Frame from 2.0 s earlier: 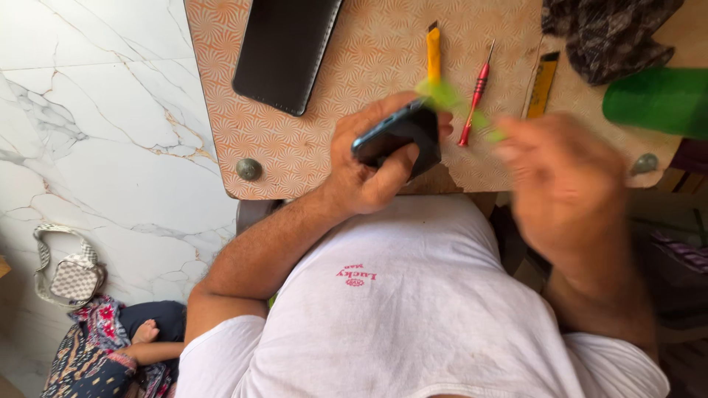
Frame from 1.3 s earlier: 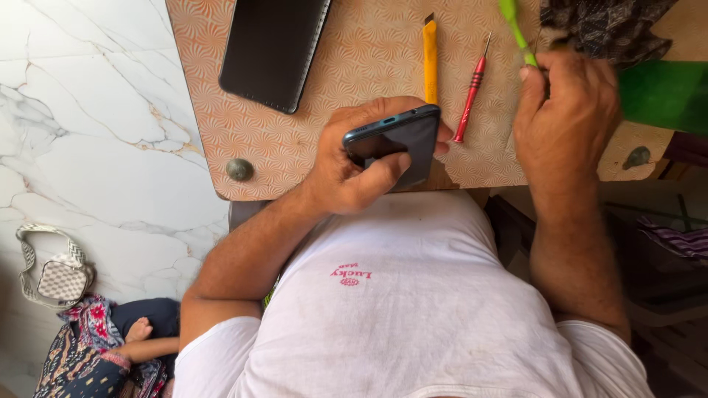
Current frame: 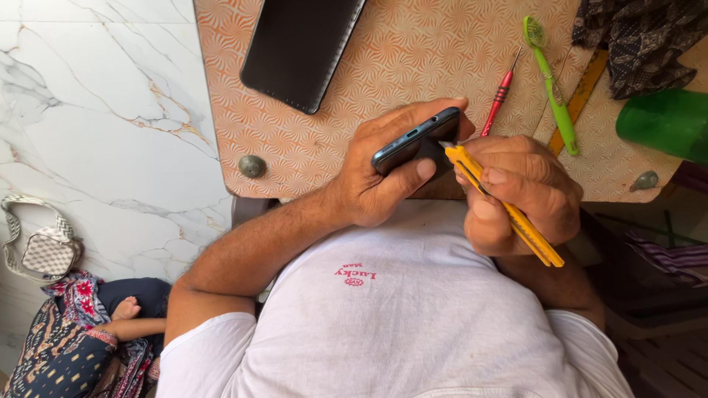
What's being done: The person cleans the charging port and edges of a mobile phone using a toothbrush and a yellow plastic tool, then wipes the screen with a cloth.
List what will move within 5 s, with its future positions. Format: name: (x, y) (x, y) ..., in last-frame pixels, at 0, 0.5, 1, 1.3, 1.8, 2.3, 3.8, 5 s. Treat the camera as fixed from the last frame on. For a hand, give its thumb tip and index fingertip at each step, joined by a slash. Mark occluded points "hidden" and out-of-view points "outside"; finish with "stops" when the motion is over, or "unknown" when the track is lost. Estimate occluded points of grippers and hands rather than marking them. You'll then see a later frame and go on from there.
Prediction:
yellow utility knife: (502, 205) (486, 182) (482, 178) (482, 180) (483, 180) (484, 179) (490, 200) (493, 181)
left hand: (436, 167)/(455, 107) (427, 165)/(442, 104) (422, 161)/(441, 105) (422, 160)/(439, 102) (422, 159)/(439, 101) (422, 158)/(439, 99) (417, 205)/(446, 112) (425, 171)/(451, 107)
right hand: (486, 191)/(493, 171) (461, 175)/(483, 160) (462, 164)/(489, 152) (459, 162)/(482, 152) (459, 162)/(479, 153) (456, 158)/(481, 149) (453, 171)/(474, 162) (453, 161)/(480, 145)

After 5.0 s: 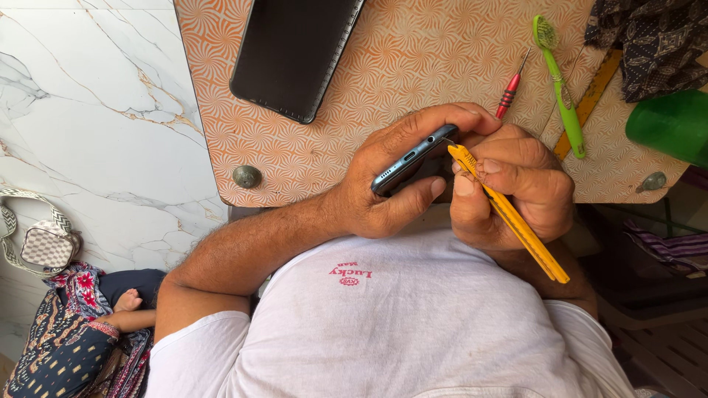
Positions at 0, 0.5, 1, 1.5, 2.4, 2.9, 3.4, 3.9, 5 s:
right hand: (462, 179)/(492, 165) (462, 182)/(489, 173) (465, 178)/(499, 167) (469, 178)/(502, 166) (474, 176)/(508, 168) (464, 182)/(496, 171) (463, 181)/(497, 170) (471, 168)/(511, 163) (468, 176)/(505, 166)

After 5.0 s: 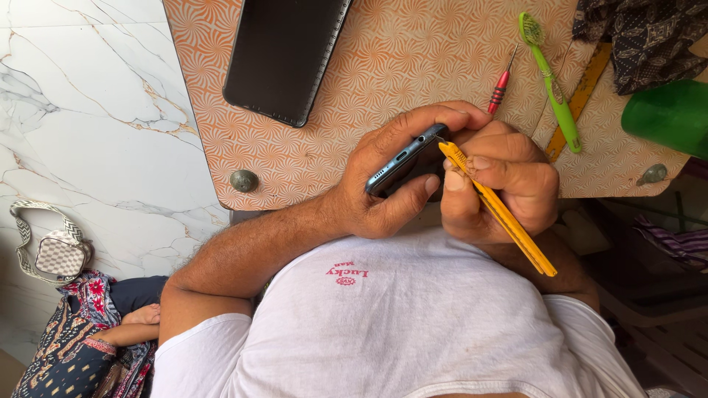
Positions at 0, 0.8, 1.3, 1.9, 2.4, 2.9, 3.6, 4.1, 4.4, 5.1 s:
dark blue smartphone: (408, 164) (409, 163) (407, 163) (408, 166) (410, 160) (412, 164) (412, 165) (429, 158) (417, 159) (419, 161)
green toothbrush: (551, 83) (551, 83) (551, 83) (551, 83) (551, 83) (551, 83) (551, 83) (551, 83) (550, 87) (511, 132)
yellow utility knife: (497, 208) (497, 208) (489, 213) (484, 218) (498, 204) (515, 210) (489, 104) (492, 86) stops
left hand: (431, 179)/(452, 123) (434, 177)/(456, 122) (433, 175)/(454, 122) (436, 177)/(454, 123) (436, 177)/(457, 121) (431, 175)/(457, 120) (421, 192)/(450, 114) (438, 189)/(468, 111) (430, 188)/(454, 112) (438, 190)/(463, 119)
right hand: (453, 174)/(486, 163) (453, 172)/(486, 163) (445, 179)/(475, 172) (449, 179)/(479, 168) (452, 176)/(482, 164) (479, 180)/(517, 164) (478, 81)/(482, 62) (659, 22)/outside (543, 98)/(568, 82) (520, 156)/(527, 146)

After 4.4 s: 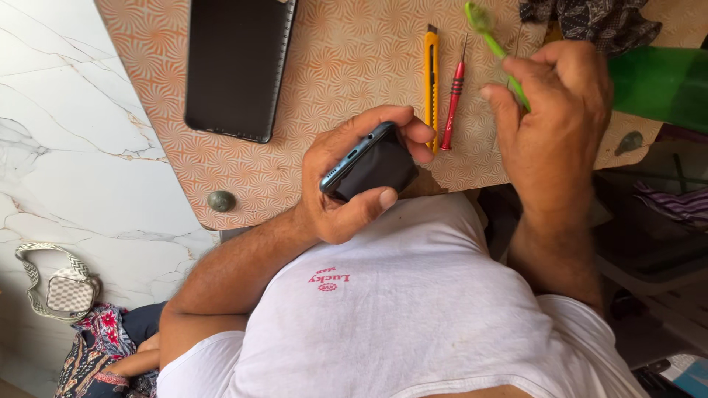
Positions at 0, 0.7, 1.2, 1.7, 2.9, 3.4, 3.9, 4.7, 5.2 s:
dark blue smartphone: (371, 166) (374, 167) (376, 163) (377, 166) (372, 184) (371, 161) (391, 149) (478, 147) (476, 143)
green toothbrush: (511, 75) (464, 127) (463, 128) (466, 127) (444, 165) (534, 97) (521, 96) stops
left hand: (387, 192)/(400, 116) (397, 192)/(409, 121) (400, 190)/(411, 124) (399, 192)/(416, 122) (396, 204)/(413, 134) (381, 183)/(391, 106) (366, 152)/(376, 95) (376, 151)/(386, 129) (376, 147)/(385, 121)
right hand: (503, 88)/(522, 68) (471, 151)/(475, 140) (472, 153)/(468, 138) (483, 150)/(484, 137) (454, 169)/(454, 149) (541, 114)/(543, 102) (450, 176)/(461, 151) (538, 151)/(578, 131) (534, 158)/(576, 128)

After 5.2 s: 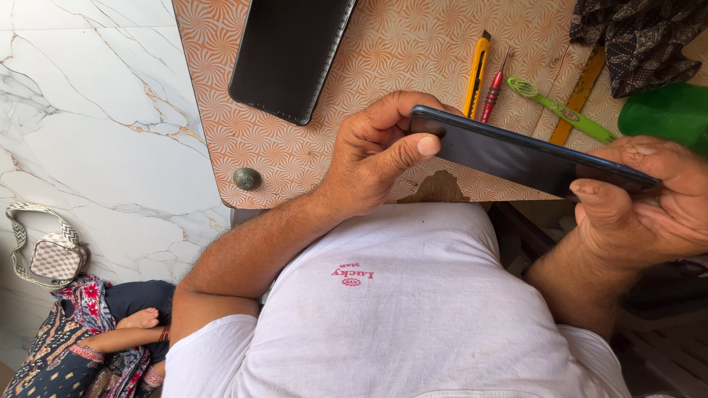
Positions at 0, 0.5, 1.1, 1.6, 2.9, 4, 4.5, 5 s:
dark blue smartphone: (529, 155) (511, 156) (506, 156) (499, 157) (523, 193) (512, 170) (502, 161) (496, 157)
left hand: (429, 146)/(441, 121) (439, 151)/(448, 116) (433, 151)/(438, 129) (429, 150)/(435, 130) (482, 181)/(496, 156) (469, 161)/(483, 141) (460, 155)/(475, 131) (452, 149)/(467, 126)
right hand: (581, 177)/(628, 152) (558, 188)/(610, 152) (558, 194)/(602, 154) (552, 198)/(579, 158) (501, 176)/(526, 167) (539, 186)/(549, 161) (540, 199)/(540, 159) (544, 197)/(542, 160)

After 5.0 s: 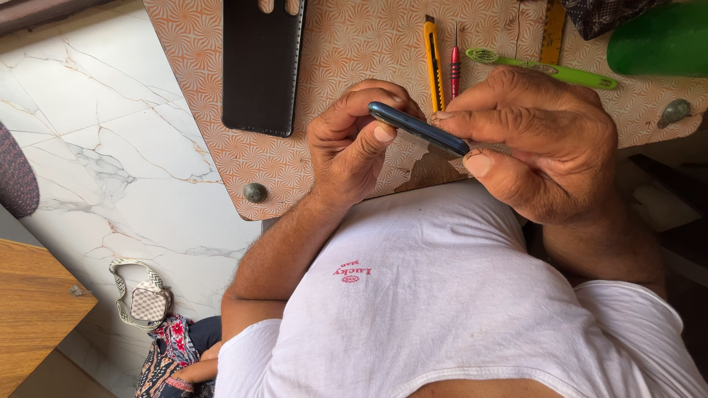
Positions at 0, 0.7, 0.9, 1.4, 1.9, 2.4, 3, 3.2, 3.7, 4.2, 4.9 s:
dark blue smartphone: (420, 129) (417, 128) (413, 121) (403, 136) (401, 125) (396, 129) (392, 136) (389, 132) (386, 125) (388, 119) (392, 120)
left hand: (387, 133)/(398, 109) (382, 125)/(392, 99) (375, 115)/(388, 92) (391, 128)/(400, 86) (389, 115)/(399, 72) (386, 118)/(398, 74) (381, 125)/(398, 82) (376, 121)/(393, 81) (369, 112)/(383, 76) (360, 99)/(382, 82) (355, 89)/(374, 79)
right hand: (467, 155)/(449, 120) (458, 145)/(442, 113) (449, 136)/(437, 104) (409, 77)/(404, 62) (426, 60)/(416, 49) (422, 67)/(409, 47) (412, 81)/(402, 58) (410, 86)/(404, 69) (410, 96)/(407, 74) (418, 93)/(419, 77) (431, 147)/(436, 125)

